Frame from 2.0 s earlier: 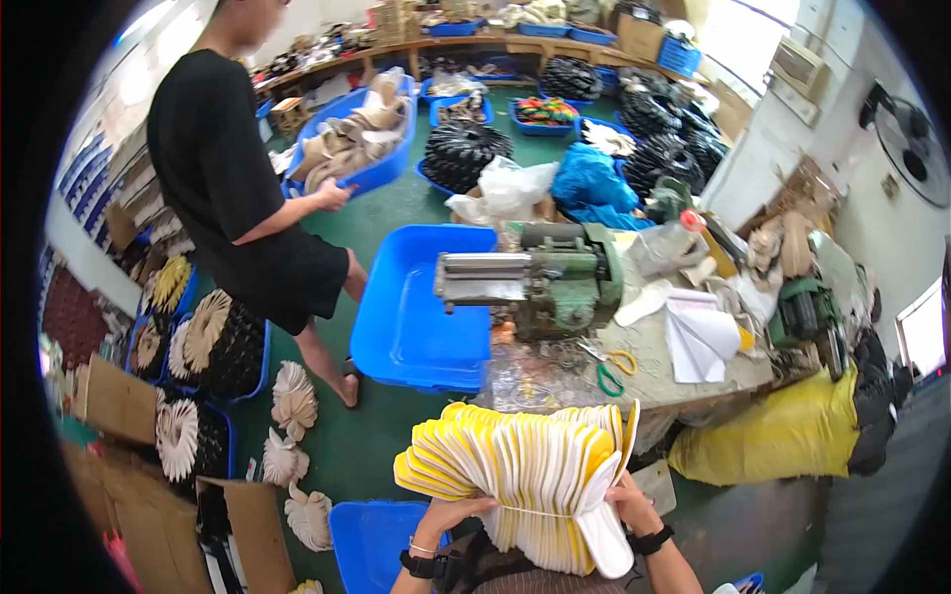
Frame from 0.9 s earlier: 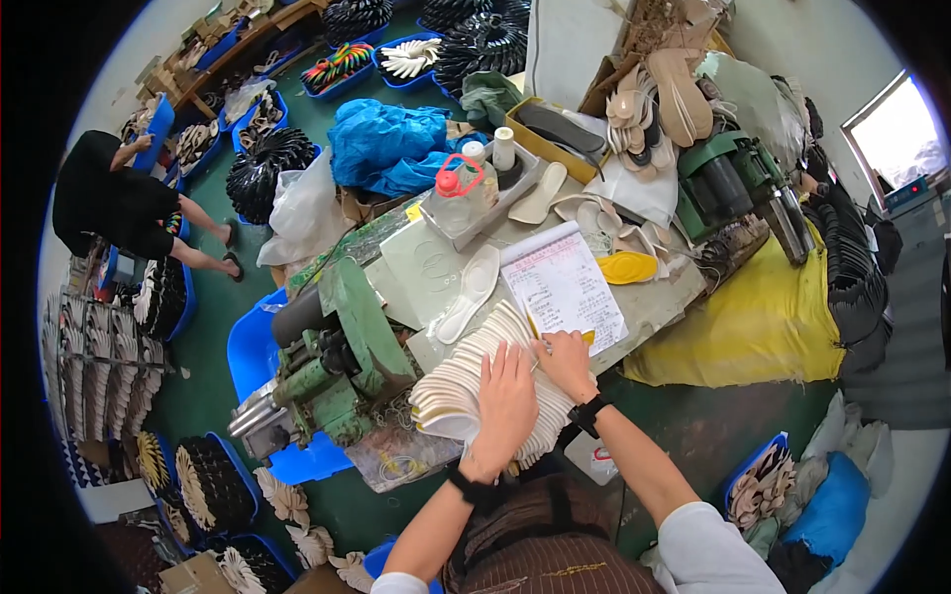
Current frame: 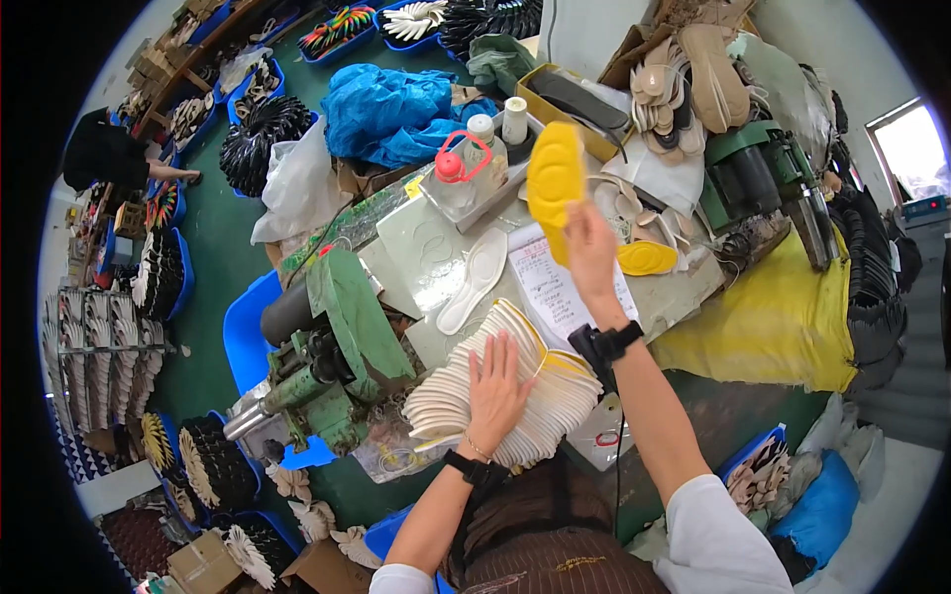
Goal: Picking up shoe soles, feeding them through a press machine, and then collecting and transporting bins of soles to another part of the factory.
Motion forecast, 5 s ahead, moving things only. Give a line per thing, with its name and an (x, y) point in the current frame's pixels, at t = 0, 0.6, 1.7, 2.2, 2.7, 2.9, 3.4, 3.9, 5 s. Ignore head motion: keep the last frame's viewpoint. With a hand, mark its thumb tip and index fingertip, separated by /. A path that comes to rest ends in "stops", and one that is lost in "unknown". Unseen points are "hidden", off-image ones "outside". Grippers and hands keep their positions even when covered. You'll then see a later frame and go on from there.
large bundle of yellow and white insoles: (502, 389) (495, 394) (492, 424) (473, 401) (491, 387) (486, 391) (427, 445) stops
single yellow and white insole: (557, 190) (520, 227) stops
stack of yellow and white insoles: hidden hidden (513, 341) (553, 360) (611, 335) (643, 373) (416, 465) (264, 525) (244, 511)
left hand: (532, 379)/(517, 342) (478, 387)/(464, 359) (477, 405)/(482, 389) (533, 399)/(541, 372) (517, 401)/(533, 380) (515, 394)/(525, 375) (513, 575)/(410, 498) (294, 562)/(266, 508) (240, 521)/(236, 501)
right hand: (580, 213)/(583, 205) (505, 389)/(542, 311) (511, 380)/(569, 320) (531, 380)/(616, 321) (618, 317)/(615, 298) (638, 369)/(642, 340) (403, 507)/(577, 452) (288, 563)/(271, 525) (286, 466)/(289, 453)

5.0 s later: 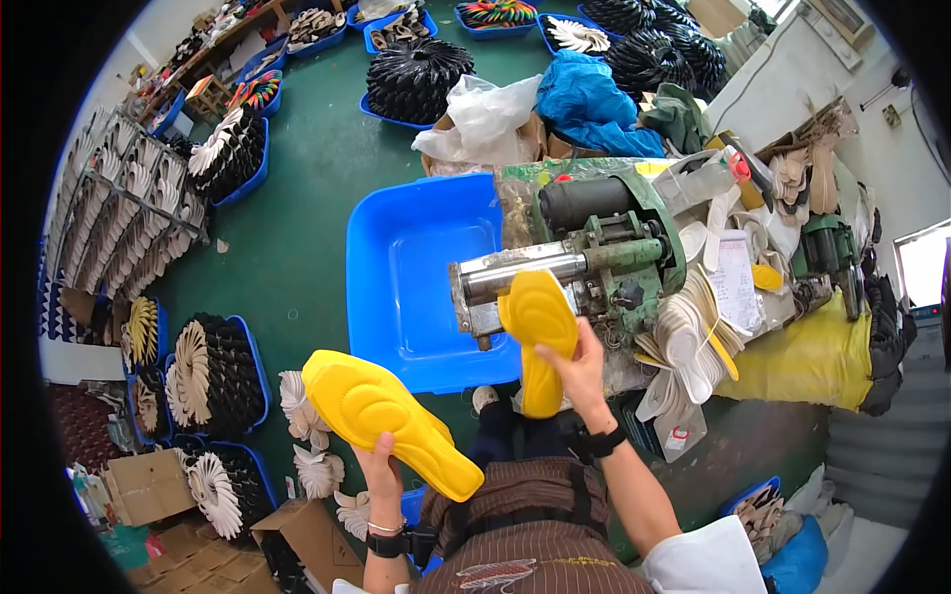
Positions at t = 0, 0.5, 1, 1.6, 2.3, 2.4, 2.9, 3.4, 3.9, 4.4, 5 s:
stack of yellow and white insoles: (389, 420) (402, 425) (431, 418) (460, 387) (390, 392) (381, 396) (397, 401) (407, 411) (436, 385) (454, 378) (470, 249)
single yellow and white insole: (541, 339) (542, 362) (532, 329) hidden hidden hidden hidden hidden hidden hidden hidden
small bunch of yellow insoles: hidden hidden hidden hidden (551, 382) (546, 365) (549, 346) (544, 335) hidden hidden hidden
small bunch of yellow insoles: hidden hidden hidden hidden hidden hidden hidden hidden hidden (512, 382) (582, 394)
left hand: (385, 433)/(364, 405) (398, 444)/(388, 412) (436, 434)/(414, 397) (486, 424)/(427, 379) (411, 407)/(360, 383) (398, 409)/(353, 386) (409, 416)/(372, 387) (411, 425)/(401, 395) (459, 409)/(419, 378) (477, 414)/(439, 376) (465, 227)/(477, 223)
right hand: (541, 347)/(554, 330) (544, 364)/(551, 347) (534, 335)/(530, 336) (499, 429)/(515, 392) (550, 402)/(558, 380) (546, 375)/(554, 357) (548, 363)/(557, 344) (538, 348)/(543, 334) (463, 423)/(481, 381) (508, 406)/(522, 371) (591, 416)/(606, 384)

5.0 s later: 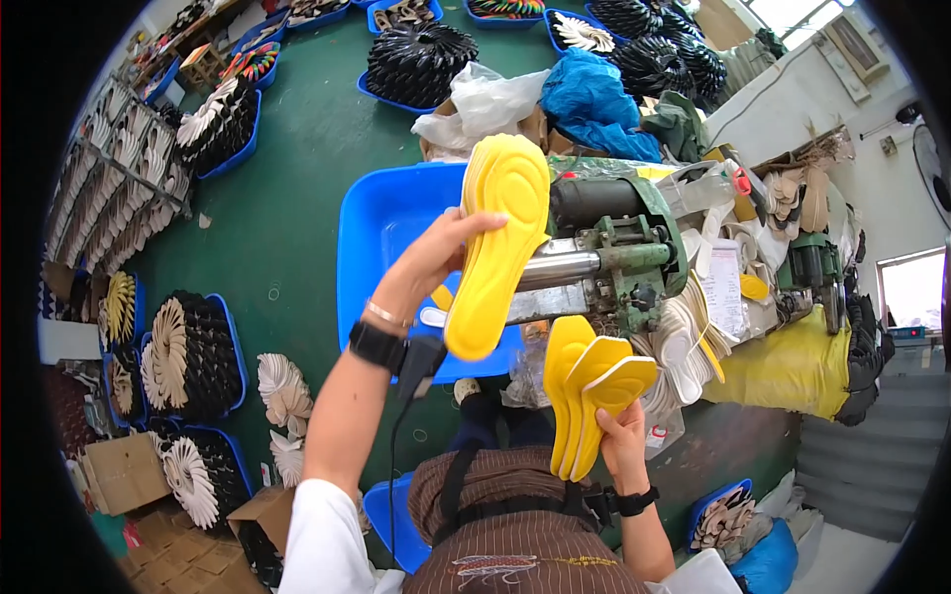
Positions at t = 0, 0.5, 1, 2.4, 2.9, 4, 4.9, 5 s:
stack of yellow and white insoles: (498, 238) (458, 167) (399, 216) (447, 369) (405, 385) (449, 375) (453, 379) (452, 383)
small bunch of yellow insoles: (591, 389) (567, 394) (565, 374) hidden hidden hidden hidden hidden
small bunch of yellow insoles: hidden hidden hidden (543, 361) (567, 350) hidden hidden hidden
left hand: (498, 215)/(504, 212) (466, 122)/(479, 135) (387, 184)/(404, 191) (480, 402)/(472, 366) (409, 409)/(425, 373) (490, 406)/(472, 372) (486, 411)/(478, 381) (488, 408)/(480, 378)
right hand: (599, 412)/(614, 381) (578, 411)/(585, 388) (572, 385)/(583, 360) (556, 399)/(563, 367) (567, 370)/(581, 342) (536, 401)/(545, 373) (536, 383)/(533, 381) (560, 356)/(559, 353)

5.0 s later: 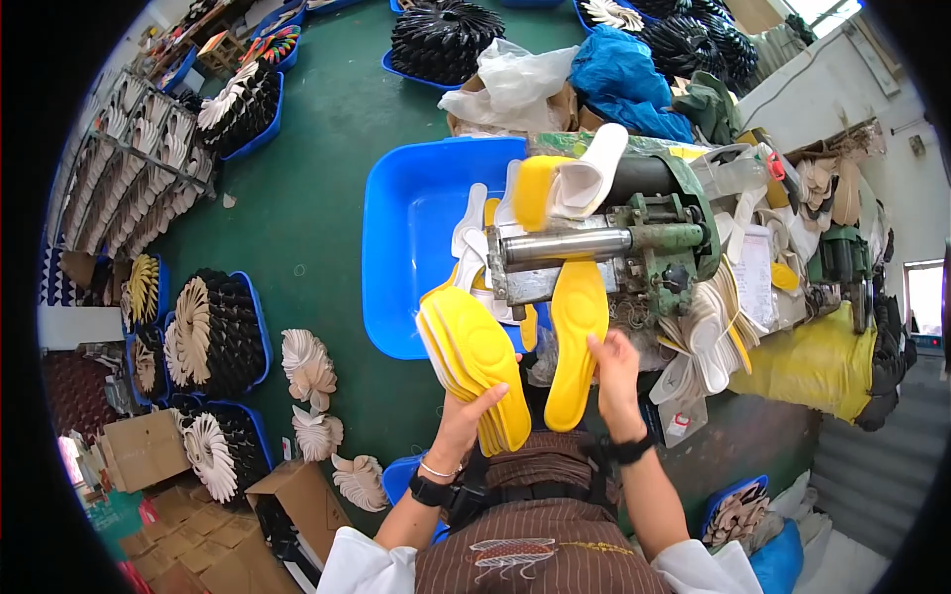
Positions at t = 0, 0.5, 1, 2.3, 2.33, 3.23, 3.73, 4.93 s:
stack of yellow and white insoles: (473, 361) (473, 358) (390, 377) (455, 358) (453, 358) (480, 356) (487, 366) hidden
left hand: (508, 388)/(501, 356) (497, 384)/(491, 357) (410, 387)/(403, 364) (469, 359)/(482, 335) (457, 356)/(477, 334) (490, 363)/(498, 346) (475, 354)/(501, 344) (524, 373)/(512, 344)
right hand: (585, 336)/(584, 333) (598, 210)/(610, 191) (579, 164)/(576, 149) (579, 385)/(585, 357) (582, 383)/(589, 356) (584, 351)/(581, 348) (589, 323)/(590, 319) (627, 364)/(631, 350)

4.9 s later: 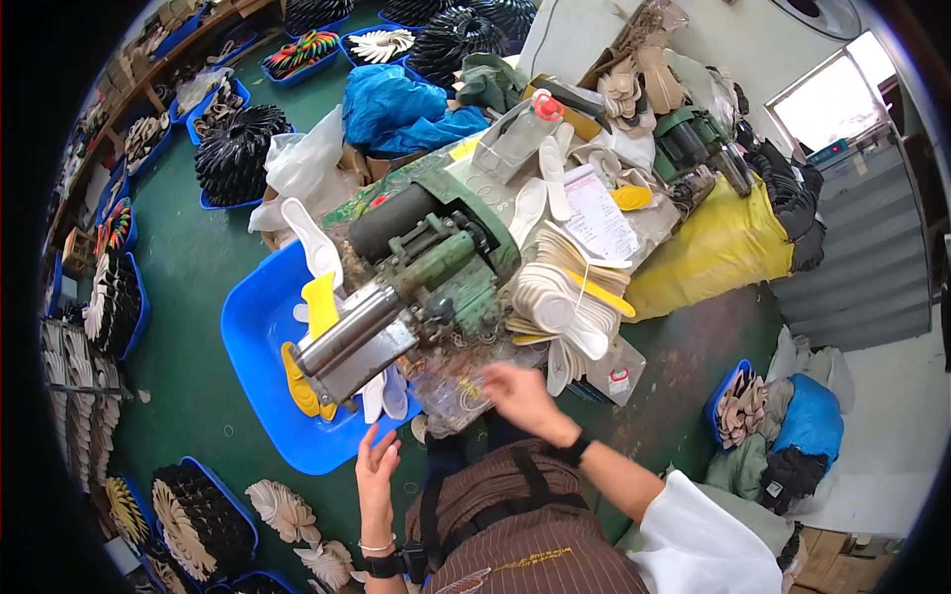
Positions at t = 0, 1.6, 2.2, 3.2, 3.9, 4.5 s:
large bundle of yellow and white insoles: (569, 301) (573, 279) (566, 296) stops
stack of yellow and white insoles: hidden (651, 174) (397, 464) (308, 467) (294, 486) (317, 460)
small bunch of yellow insoles: hidden hidden hidden (418, 413) (406, 385) hidden
left hand: (391, 448)/(375, 425) (580, 302)/(523, 304) (456, 517)/(388, 439) (327, 484)/(314, 457) (302, 503)/(295, 468) (352, 474)/(332, 452)
right hand: (486, 389)/(485, 373) (632, 180)/(694, 148) (486, 489)/(469, 414) (433, 443)/(426, 420) (413, 379)/(409, 359) (363, 443)/(363, 420)

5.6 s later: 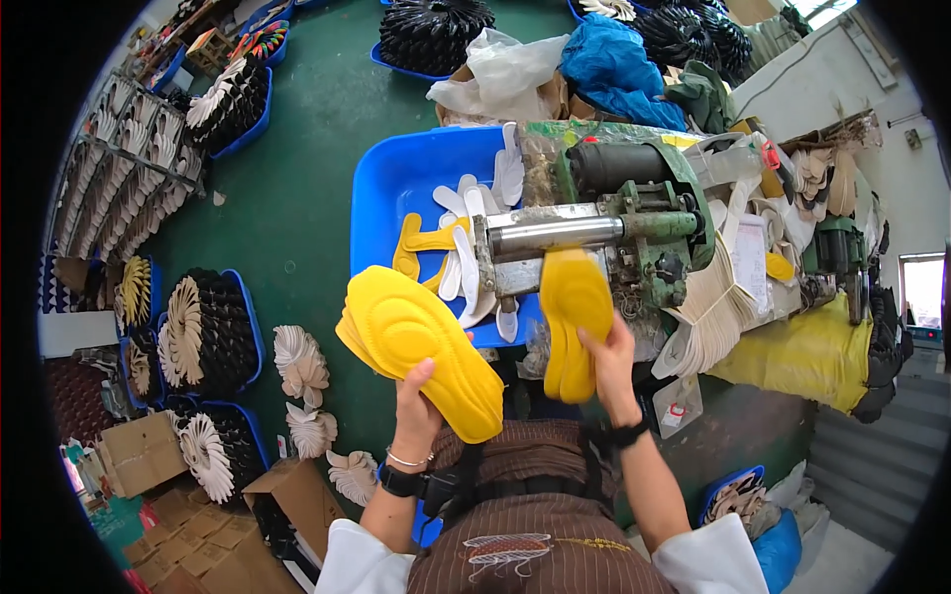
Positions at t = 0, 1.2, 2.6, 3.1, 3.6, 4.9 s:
stack of yellow and white insoles: (419, 346) (465, 336) (443, 347) (471, 338) (443, 345) (462, 333)
left hand: (427, 361)/(438, 325) (498, 384)/(487, 345) (460, 381)/(468, 357) (510, 375)/(498, 349) (469, 384)/(473, 348) (498, 353)/(486, 334)
right hand: (584, 328)/(588, 309) (510, 385)/(532, 335) (562, 344)/(557, 333) (521, 368)/(528, 332) (564, 314)/(565, 297) (514, 358)/(510, 351)

